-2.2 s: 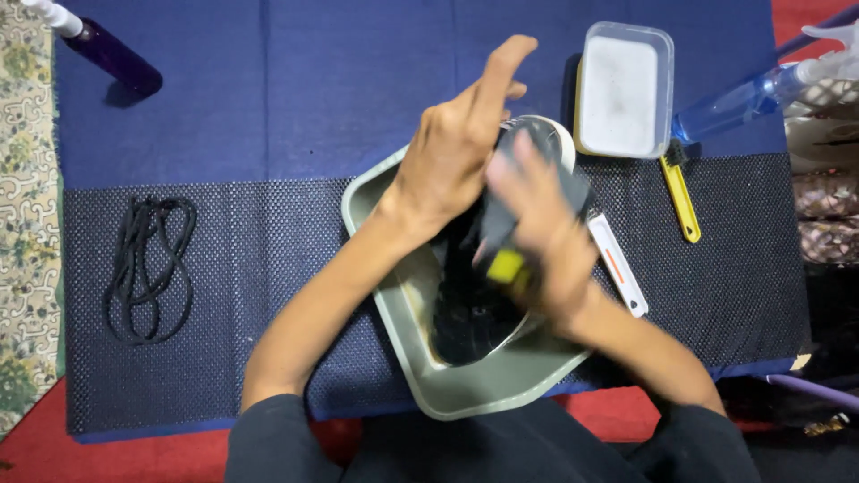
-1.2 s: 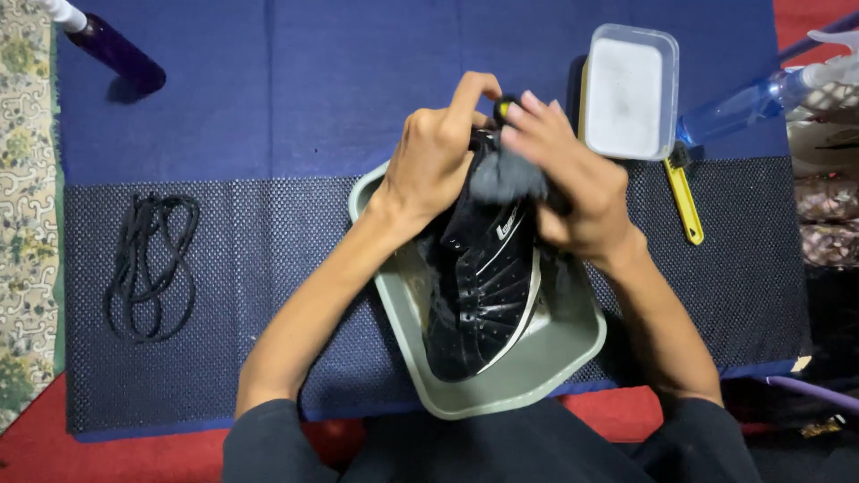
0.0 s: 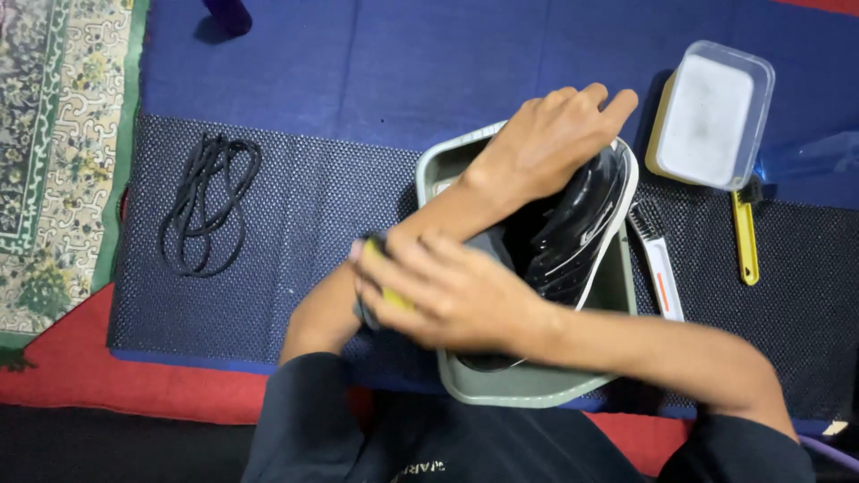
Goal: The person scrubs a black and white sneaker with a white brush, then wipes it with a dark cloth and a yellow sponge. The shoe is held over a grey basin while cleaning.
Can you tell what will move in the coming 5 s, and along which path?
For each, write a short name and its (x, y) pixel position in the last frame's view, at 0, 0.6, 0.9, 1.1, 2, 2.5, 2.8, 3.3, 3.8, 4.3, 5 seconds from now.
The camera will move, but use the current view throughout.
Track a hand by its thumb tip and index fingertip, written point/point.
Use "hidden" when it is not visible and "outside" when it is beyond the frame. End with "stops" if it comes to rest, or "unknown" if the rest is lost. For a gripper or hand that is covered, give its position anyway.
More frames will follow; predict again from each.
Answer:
black and white sneaker: (564, 248) (526, 262) (527, 261) (544, 221) (531, 245) (526, 257) (543, 242) (531, 262) (520, 256) (523, 260) (518, 266)
dark grey and yellow cloth: (389, 284) (569, 104) (545, 183) (536, 282) (683, 151) (601, 176) (544, 241) (545, 183) (582, 156) (574, 187) (533, 198)
left hand: (569, 121)/(606, 113) (546, 126)/(550, 124) (518, 115)/(539, 108) (545, 130)/(540, 111) (532, 126)/(538, 121) (548, 120)/(545, 97) (536, 115)/(549, 80) (551, 119)/(541, 78) (534, 115)/(545, 49) (574, 119)/(552, 39) (513, 106)/(545, 44)
right hand: (384, 289)/(372, 273) (557, 101)/(534, 75) (565, 231)/(536, 190) (540, 292)/(519, 253) (715, 127)/(715, 78) (619, 206)/(587, 167) (575, 281)/(524, 233) (558, 211)/(534, 200) (561, 212)/(536, 174) (562, 218)/(609, 165) (536, 223)/(528, 198)

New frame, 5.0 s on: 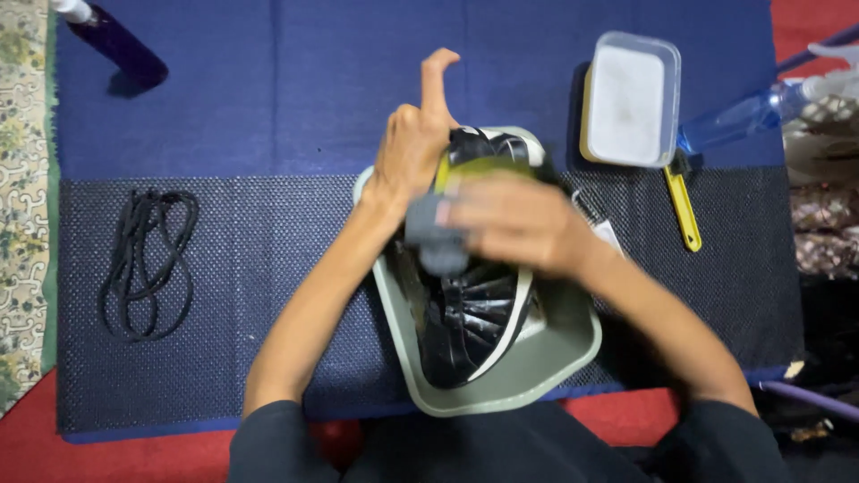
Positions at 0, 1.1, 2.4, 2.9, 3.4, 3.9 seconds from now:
black and white sneaker: (470, 275) (485, 235) (474, 253) (477, 236) (517, 244) (578, 258)
dark grey and yellow cloth: (456, 215) (652, 185) (534, 170) (664, 258) (680, 271) (699, 258)
left hand: (438, 121)/(455, 59) (470, 135)/(458, 94) (486, 137)/(453, 63) (461, 123)/(477, 120) (530, 136)/(537, 131) (607, 166)/(618, 160)
right hand: (473, 234)/(461, 211) (650, 203)/(673, 172) (559, 208)/(528, 202) (711, 268)/(741, 258) (689, 272)/(720, 250) (582, 376)/(584, 329)

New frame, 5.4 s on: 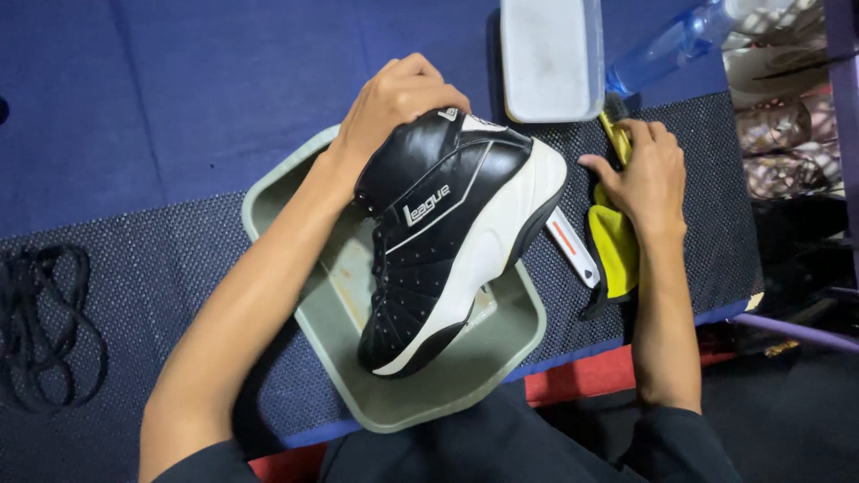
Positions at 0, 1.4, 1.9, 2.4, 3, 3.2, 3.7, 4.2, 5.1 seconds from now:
white scrub brush: (568, 244) (568, 244) (568, 244) (577, 156) (590, 24) (590, 28) (593, 59) (610, 247) (564, 183)
small yellow brush: (617, 137) (590, 73) (614, 129) (594, 154) stops
right hand: (578, 157)/(624, 126) (619, 59)/(605, 49) (643, 127)/(633, 125) (576, 214)/(569, 169) (616, 41)/(614, 11) (612, 21)/(614, 13) (621, 82)/(633, 53) (522, 284)/(501, 296) (548, 223)/(557, 235)

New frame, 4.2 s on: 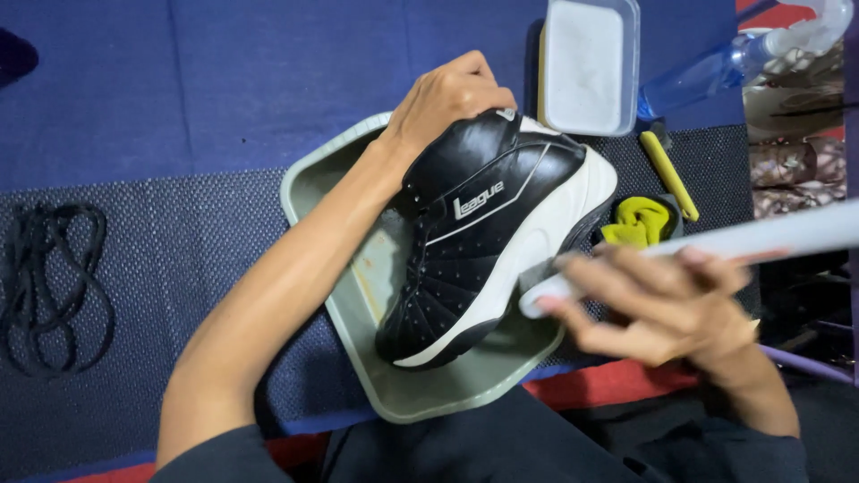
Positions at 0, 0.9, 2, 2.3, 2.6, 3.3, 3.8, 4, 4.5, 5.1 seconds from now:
white scrub brush: (698, 252) (690, 183) (694, 228) (684, 292) (727, 212) (739, 97) (733, 119) (716, 139) (679, 209) (690, 273)
right hand: (569, 285)/(549, 295) (607, 227)/(615, 240) (588, 253)/(604, 287) (525, 316)/(542, 318) (633, 244)/(620, 215) (667, 132)/(631, 155) (580, 208)/(589, 218) (565, 218)/(613, 236) (527, 294)/(504, 307) (587, 287)/(549, 298)

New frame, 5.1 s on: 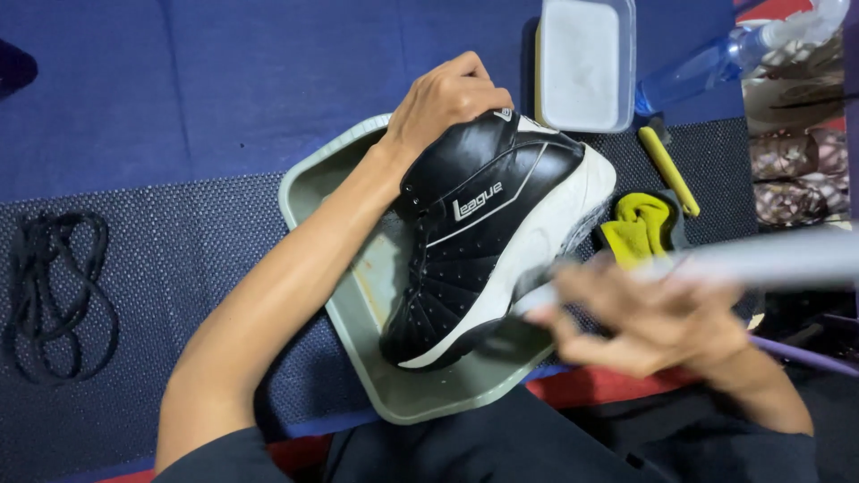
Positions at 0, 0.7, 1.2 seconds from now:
white scrub brush: (691, 268) (718, 216) (741, 101)
right hand: (589, 284)/(551, 296) (589, 241)/(576, 269) (670, 153)/(650, 146)

